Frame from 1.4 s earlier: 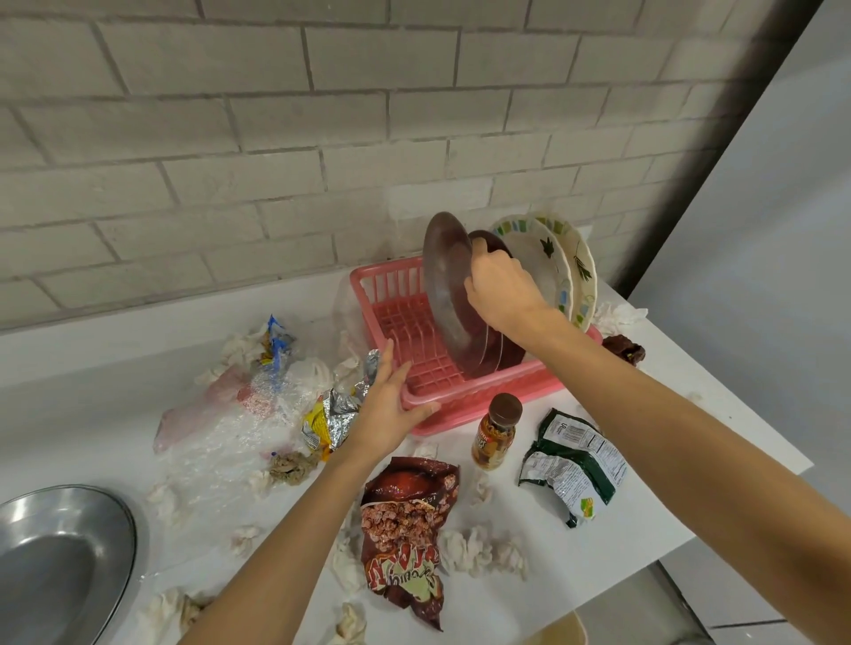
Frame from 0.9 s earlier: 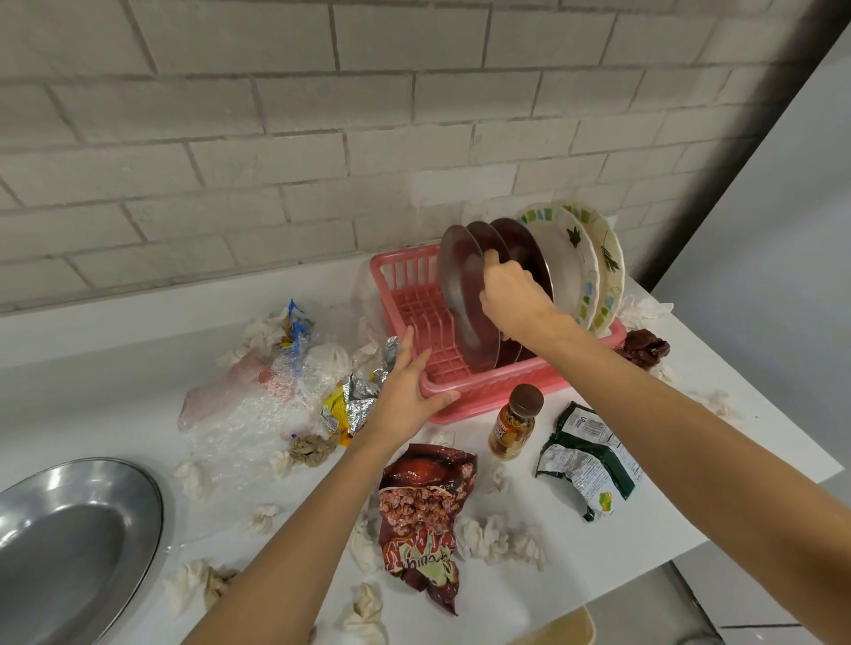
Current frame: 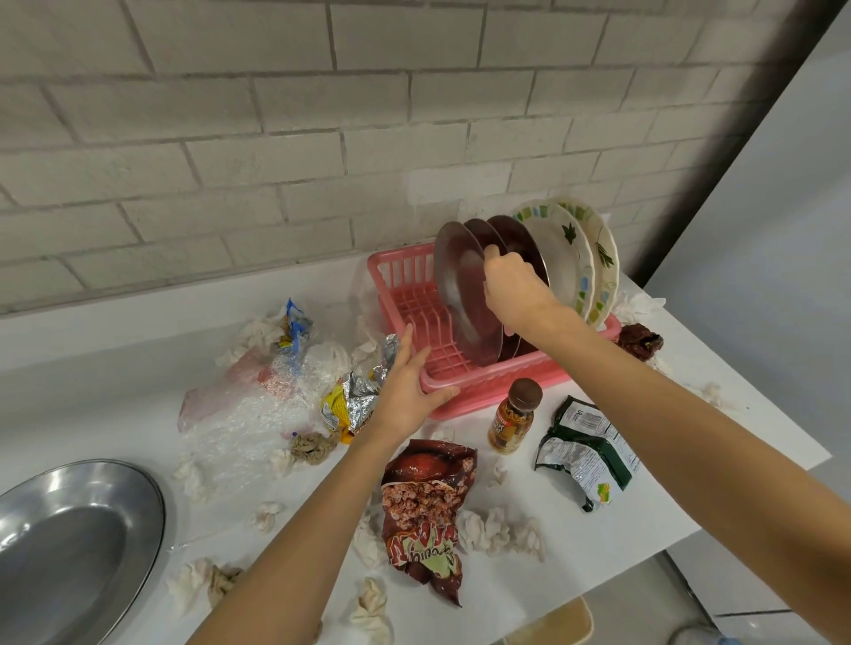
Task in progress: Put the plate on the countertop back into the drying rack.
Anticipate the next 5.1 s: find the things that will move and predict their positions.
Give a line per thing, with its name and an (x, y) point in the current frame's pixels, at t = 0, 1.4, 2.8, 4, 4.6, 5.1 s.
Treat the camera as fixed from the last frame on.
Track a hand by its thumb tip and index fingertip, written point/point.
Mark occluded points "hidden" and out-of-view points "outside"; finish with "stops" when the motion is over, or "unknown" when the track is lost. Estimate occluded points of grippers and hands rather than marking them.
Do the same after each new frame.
round steel plate: (467, 294) (468, 293) (500, 307) stops
round steel plate: (64, 559) (64, 559) (26, 585) (373, 407) (504, 239) (473, 279)
left hand: (458, 388)/(428, 343) (450, 381)/(432, 360) outside (301, 448)/(312, 441) (441, 393)/(432, 365) (437, 393)/(433, 363)
right hand: (499, 279)/(494, 265) (472, 290)/(476, 252) (252, 514)/(241, 499) (448, 377)/(431, 353) (566, 211)/(554, 195) (497, 246)/(493, 226)

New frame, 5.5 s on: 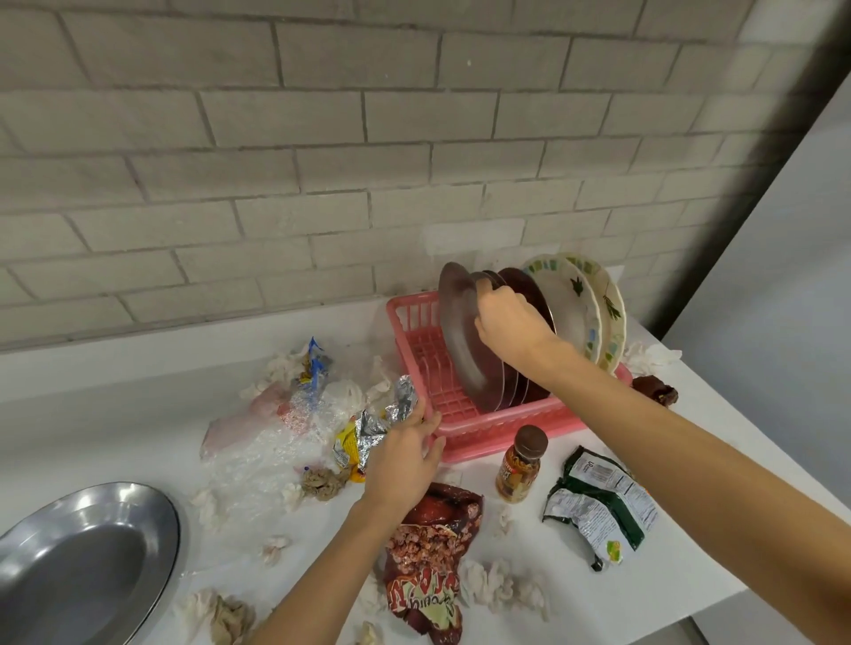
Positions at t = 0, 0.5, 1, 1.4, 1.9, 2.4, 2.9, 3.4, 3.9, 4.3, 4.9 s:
round steel plate: (80, 575) (80, 575) (80, 575) (80, 575) (80, 575) (80, 575) (80, 575) (80, 575) (72, 591) (60, 603) (130, 534)
left hand: (442, 433)/(442, 409) (446, 432)/(441, 409) (443, 432)/(440, 407) (443, 433)/(439, 408) (441, 433)/(440, 408) (440, 433)/(441, 408) (397, 426)/(409, 418) (93, 524)/(85, 499) outside outside (15, 587)/outside
right hand: (488, 306)/(489, 278) (492, 303)/(490, 284) (482, 319)/(483, 289) (491, 322)/(482, 294) (492, 321)/(484, 296) (486, 320)/(491, 292) (428, 384)/(435, 388) (400, 446)/(396, 405) (344, 498)/(327, 463) (315, 536)/(298, 508) (300, 525)/(282, 487)

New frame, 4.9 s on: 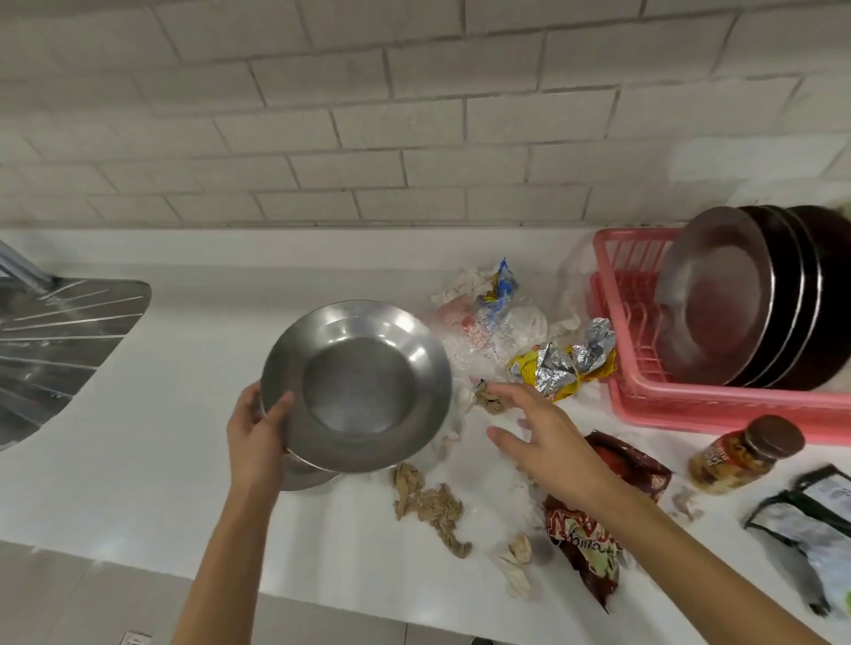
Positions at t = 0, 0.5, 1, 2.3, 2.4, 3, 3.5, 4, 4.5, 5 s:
round steel plate: (356, 386) (527, 371) (747, 275) (680, 299) (682, 298) (684, 297) (693, 297) stops
left hand: (289, 395)/(281, 380) (458, 377)/(458, 351) (628, 344)/(644, 350) (656, 386)/(649, 346) (656, 386)/(649, 346) (658, 386)/(652, 348) (664, 389)/(658, 357) (563, 365)/(580, 363) (365, 397)/(380, 393) (289, 457)/(289, 472)
right hand: (486, 427)/(476, 389) (606, 390)/(624, 337) outside (724, 274)/(722, 196) (729, 274)/(726, 194) (744, 263)/(739, 183) (738, 246)/(768, 179) (639, 315)/(638, 312) (516, 374)/(507, 372) (494, 400)/(484, 402)

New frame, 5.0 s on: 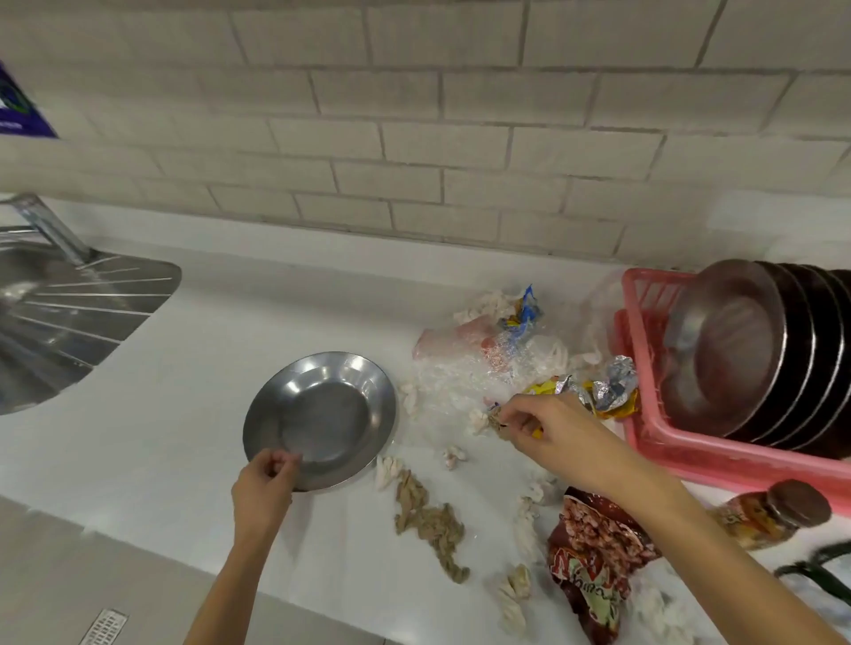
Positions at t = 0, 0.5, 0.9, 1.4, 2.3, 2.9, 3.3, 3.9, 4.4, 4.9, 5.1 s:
round steel plate: (320, 420) (321, 420) (323, 407) (415, 379) (670, 401) (747, 351) (732, 331) (710, 335) (715, 339) (706, 342) (705, 342)
left hand: (297, 456)/(295, 471) (273, 464)/(247, 457) (274, 456)/(254, 436) (337, 421)/(326, 393) (628, 479)/(632, 408) (728, 429)/(747, 395) (733, 369)/(749, 360) (725, 354)/(740, 353) (718, 372)/(753, 370) (731, 370)/(736, 331) (729, 372)/(734, 327)
right hand: (511, 426)/(500, 427) (501, 451)/(490, 449) (507, 467)/(496, 465) (524, 427)/(521, 409) (779, 421)/(766, 391) outside/(845, 364) (836, 478)/(804, 464) (832, 476)/(814, 481) (838, 476)/(814, 486) (837, 481)/(817, 493) (838, 478)/(817, 495)

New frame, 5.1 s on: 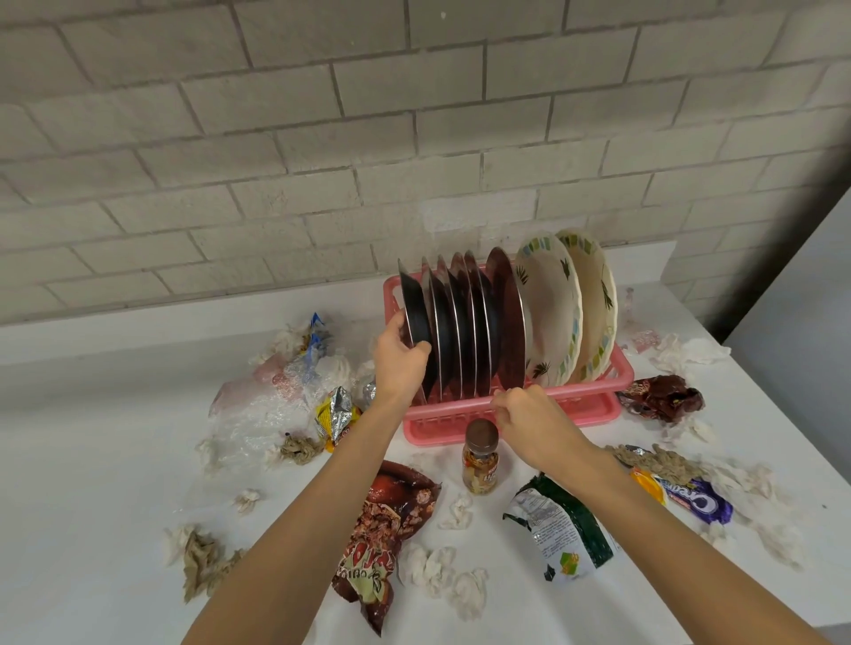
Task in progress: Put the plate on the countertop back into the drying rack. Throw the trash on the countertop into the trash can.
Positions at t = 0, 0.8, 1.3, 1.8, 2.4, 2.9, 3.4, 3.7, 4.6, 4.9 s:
dark red snack bag: (383, 537) (383, 537) (383, 537) (383, 537) (383, 537) (389, 531) (381, 521) (413, 551) (642, 598) (663, 609)
left hand: (426, 349)/(422, 313) (429, 372)/(431, 332) (428, 390)/(416, 341) (379, 441)/(384, 413) (374, 575)/(386, 493) (372, 596)/(391, 506) (367, 594)/(379, 496) (393, 615)/(413, 523) (643, 634)/(656, 581) (664, 624)/(689, 565)
right hand: (506, 407)/(500, 425) (505, 405)/(493, 418) (507, 409)/(498, 425) (517, 407)/(498, 394) (436, 553)/(412, 550) (424, 613)/(399, 606) (442, 615)/(422, 606) (464, 575)/(463, 531) outside/(634, 530) outside/(652, 550)

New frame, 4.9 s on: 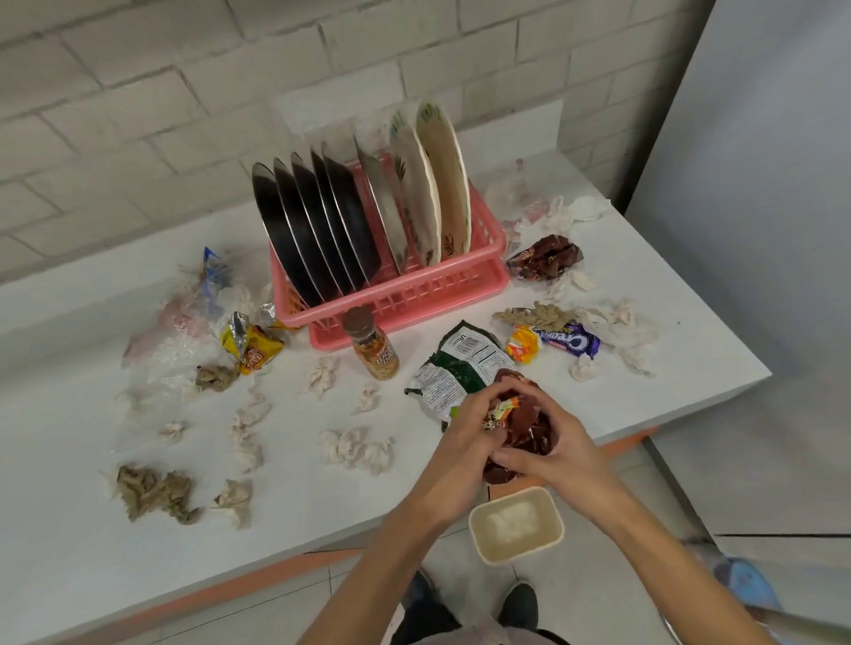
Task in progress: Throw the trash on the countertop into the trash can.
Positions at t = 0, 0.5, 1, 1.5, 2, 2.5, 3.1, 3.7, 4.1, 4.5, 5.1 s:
dark red snack bag: (516, 426) (526, 463) (507, 524) (515, 536) (610, 610) (613, 609) (560, 590) (550, 554) (527, 521) stops
green and white snack bag: (456, 371) (473, 372) (456, 375) (429, 468) (514, 612) (545, 567) (545, 540) (553, 529) stops
left hand: (499, 432)/(521, 383) (483, 402)/(480, 343) (451, 380)/(472, 355) (431, 442)/(460, 442) (482, 542)/(498, 549) (512, 571)/(500, 540) (515, 534)/(508, 519) (507, 532)/(506, 529) (499, 521)/(502, 522) (510, 539)/(514, 540) (521, 602)/(534, 606)
right hand: (488, 457)/(501, 382) (501, 491)/(527, 412) (474, 550)/(519, 467) (485, 565)/(521, 481) (600, 641)/(603, 547) (602, 612)/(605, 559) (552, 595)/(566, 567) (541, 554)/(557, 529) (524, 529)/(541, 514) (543, 545)/(542, 541) (566, 599)/(562, 607)

